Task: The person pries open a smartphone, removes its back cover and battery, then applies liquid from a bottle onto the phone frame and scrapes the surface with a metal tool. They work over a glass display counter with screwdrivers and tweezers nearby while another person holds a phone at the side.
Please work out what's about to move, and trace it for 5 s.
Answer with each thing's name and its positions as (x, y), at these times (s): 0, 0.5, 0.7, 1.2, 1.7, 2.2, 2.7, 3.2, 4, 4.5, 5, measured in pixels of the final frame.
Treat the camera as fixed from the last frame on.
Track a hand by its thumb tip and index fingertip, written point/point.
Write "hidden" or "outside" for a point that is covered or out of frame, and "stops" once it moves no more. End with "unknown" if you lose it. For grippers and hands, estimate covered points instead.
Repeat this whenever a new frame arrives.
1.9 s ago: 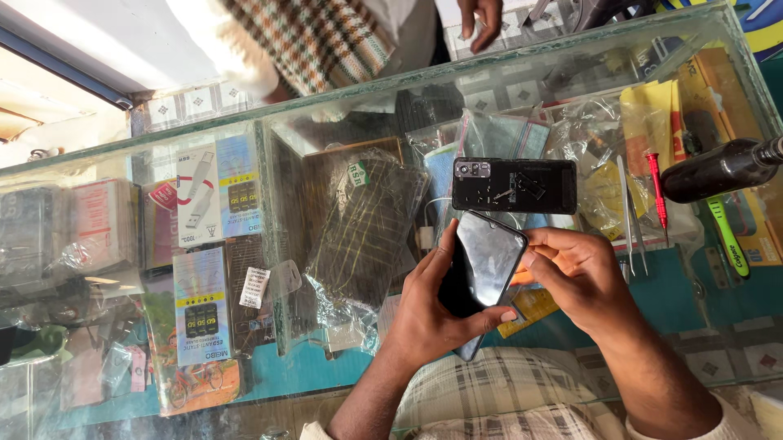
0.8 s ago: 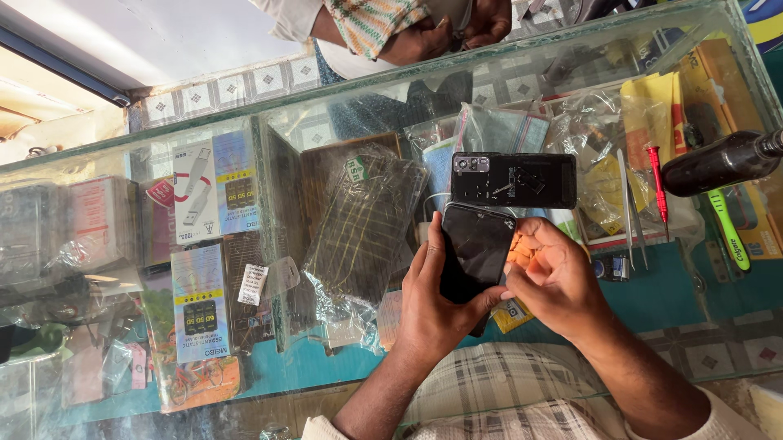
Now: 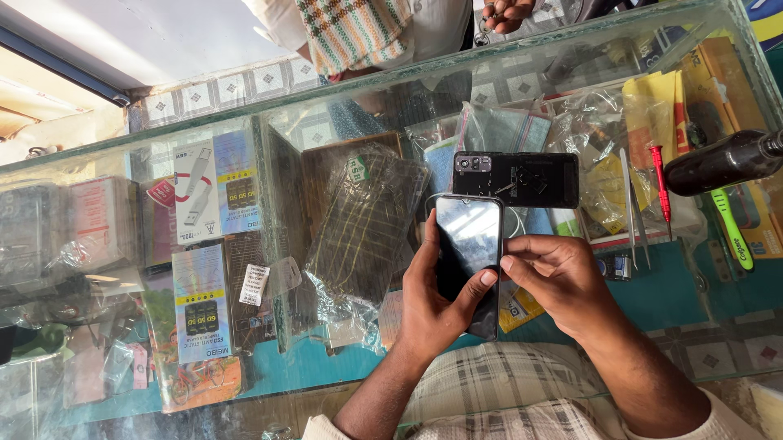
black smartphone body: (467, 260) (467, 260) (465, 260) (462, 260) (458, 258) (456, 257) (452, 253) (447, 253) (430, 246) stops
left hand: (494, 274)/(435, 207) (499, 273)/(426, 208) (498, 272)/(425, 207) (492, 271)/(424, 207) (485, 266)/(430, 206) (483, 264)/(425, 206) (477, 261)/(418, 205) (480, 263)/(416, 202) (452, 249)/(403, 205) (442, 240)/(398, 203) (451, 242)/(399, 203)
right hand: (505, 264)/(495, 261) (503, 267)/(497, 260) (504, 268)/(494, 257) (499, 275)/(488, 255) (495, 275)/(486, 274) (494, 279)/(485, 270) (492, 295)/(477, 266) (484, 307)/(482, 296) (475, 319)/(465, 273) (474, 309)/(464, 279) (474, 318)/(465, 293)

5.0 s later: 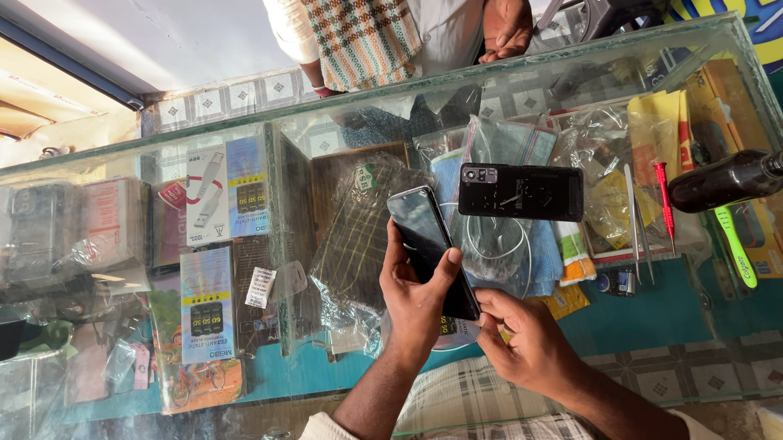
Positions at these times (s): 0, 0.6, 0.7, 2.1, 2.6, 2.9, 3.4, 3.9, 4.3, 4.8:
black smartphone body: (433, 253) (433, 255) (434, 256) (456, 275) (457, 271) stops
phone inner frame with grey panel: hidden hidden hidden (458, 275) (459, 271) (459, 269) (460, 269) (462, 264) (464, 261) (511, 248)
left hand: (456, 251)/(405, 212) (448, 256)/(407, 216) (450, 258)/(408, 218) (420, 269)/(466, 231) (418, 265)/(458, 224) (385, 257)/(452, 223) (408, 254)/(458, 230) (446, 283)/(447, 221) (468, 297)/(435, 216) (455, 276)/(434, 226)
right hand: (477, 329)/(468, 303) (478, 330)/(467, 295) (475, 327)/(464, 293) (454, 352)/(498, 274) (464, 336)/(498, 261) (471, 334)/(501, 260) (475, 330)/(494, 265) (490, 324)/(488, 269) (487, 319)/(487, 266) (529, 285)/(527, 279)

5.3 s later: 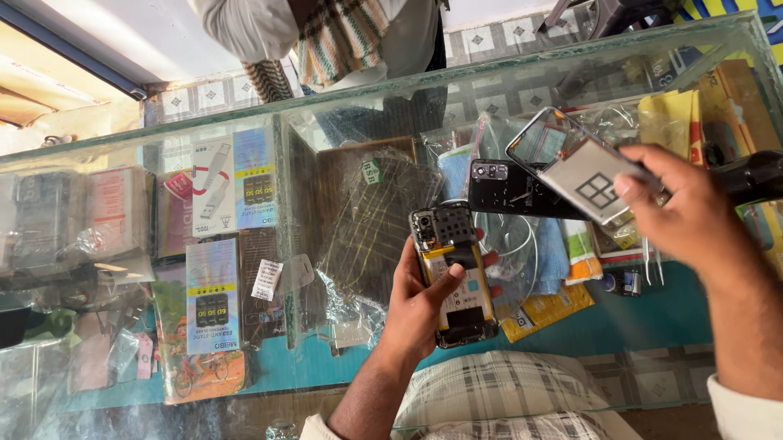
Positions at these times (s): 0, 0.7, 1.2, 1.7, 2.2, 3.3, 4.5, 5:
black smartphone body: (453, 275) (474, 297) (479, 300) (489, 310) (485, 311) (491, 299) (477, 288) (476, 289)
phone inner frame with grey panel: (585, 175) (571, 150) stops
black perforated motherboard cover: (448, 227) (470, 249) (477, 249) (505, 224) (572, 177) (569, 144) stops
yellow-edged phone battery: (458, 286) (476, 307) (481, 310) (489, 325) (486, 323) (495, 308) (481, 298) (480, 299)
left hand: (464, 267)/(451, 224) (424, 267)/(473, 246) (433, 263)/(480, 248) (478, 277)/(501, 264) (474, 274)/(500, 266) (440, 264)/(501, 251) (425, 257)/(483, 240) (429, 258)/(483, 243)
right hand: (616, 186)/(617, 161) (491, 302)/(484, 262) (507, 264)/(510, 249) (531, 233)/(531, 213) (591, 188)/(576, 159) (538, 239)/(543, 228) (520, 298)/(530, 289) (512, 288)/(512, 287)

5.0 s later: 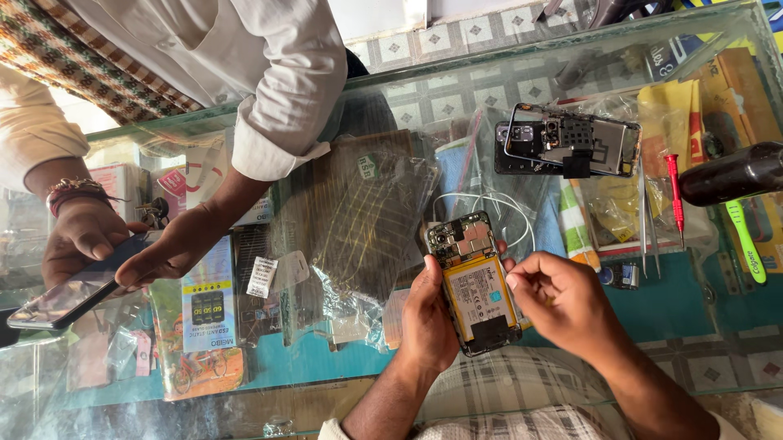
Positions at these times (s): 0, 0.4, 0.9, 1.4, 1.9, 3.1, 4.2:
black smartphone body: (473, 284) (478, 290) (476, 292) (476, 291) (482, 291) (505, 310) (506, 311)
yellow-edged phone battery: (477, 295) (480, 299) (478, 302) (480, 301) (486, 301) (504, 318) (509, 320)
metal tweezers: (646, 218) (646, 218) (648, 219) (696, 230) (606, 232) (611, 239) (611, 239)
left hand: (425, 253)/(480, 238) (495, 288)/(467, 251) (508, 298)/(458, 247) (512, 298)/(458, 247) (502, 301)/(466, 243) (512, 327)/(486, 246) (499, 345)/(493, 254)
right hand: (510, 282)/(510, 281) (560, 263)/(562, 255) (637, 238)/(663, 235) (681, 233)/(677, 228) (601, 236)/(614, 226) (505, 291)/(509, 283) (506, 283)/(517, 276)

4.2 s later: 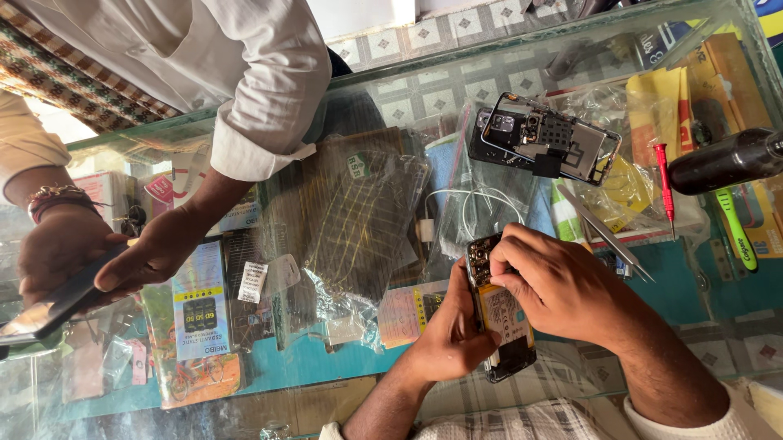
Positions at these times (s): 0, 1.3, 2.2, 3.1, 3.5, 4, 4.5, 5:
black smartphone body: (500, 307) (464, 284) (458, 284) (464, 289) (456, 283) (460, 289) (474, 290) (457, 275)
yellow-edged phone battery: (504, 315) (468, 292) (462, 292) (484, 283) (542, 259) (537, 237) stops
left hand: (495, 340)/(487, 250) (422, 252)/(471, 228) (415, 255)/(464, 233) (424, 253)/(473, 233) (405, 252)/(482, 236) (411, 268)/(475, 242) (434, 269)/(481, 269) (411, 256)/(467, 239)
right hand: (500, 278)/(511, 271) (506, 337)/(505, 316) (494, 345)/(491, 307) (529, 301)/(527, 280) (602, 280)/(600, 264) (553, 279)/(548, 260) (477, 279)/(478, 262) (482, 304)/(489, 299)

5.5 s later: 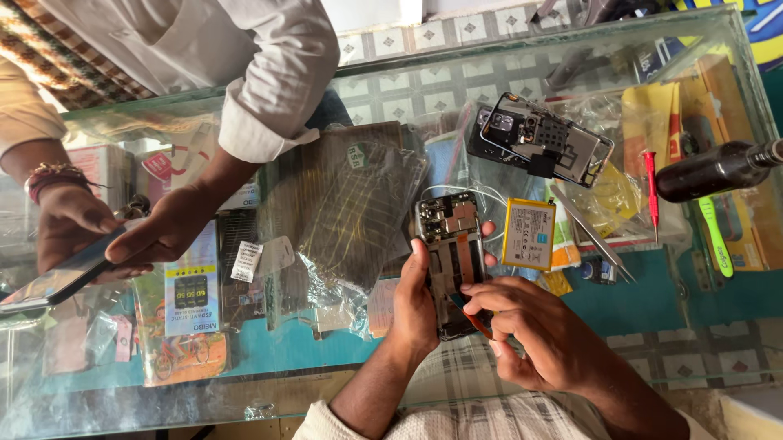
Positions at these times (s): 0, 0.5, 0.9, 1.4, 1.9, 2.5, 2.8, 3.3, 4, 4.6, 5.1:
black smartphone body: (454, 264) (461, 263) (452, 281) (477, 286) (487, 297) (488, 298) (488, 298) (490, 296) (487, 287) (459, 278) (428, 262)
metal tweezers: (590, 232) (590, 232) (584, 230) (610, 228) (683, 309) (669, 336) (670, 345) (649, 256) (649, 253) (653, 216) (578, 246)
left hand: (411, 238)/(469, 220) (418, 233)/(482, 216) (440, 269)/(448, 213) (520, 295)/(460, 243) (531, 299)/(472, 264) (533, 297)/(475, 263) (532, 298)/(473, 264) (535, 311)/(474, 267) (529, 303)/(481, 270) (497, 265)/(451, 255) (469, 243)/(419, 245)
right hand: (491, 337)/(498, 332) (506, 339)/(508, 335) (579, 253)/(599, 229) (619, 264)/(624, 252) (592, 294)/(607, 279) (569, 297)/(584, 289) (561, 298)/(575, 291) (580, 279)/(582, 271) (573, 277)/(576, 272) (599, 259)/(607, 235) (667, 213)/(731, 210)

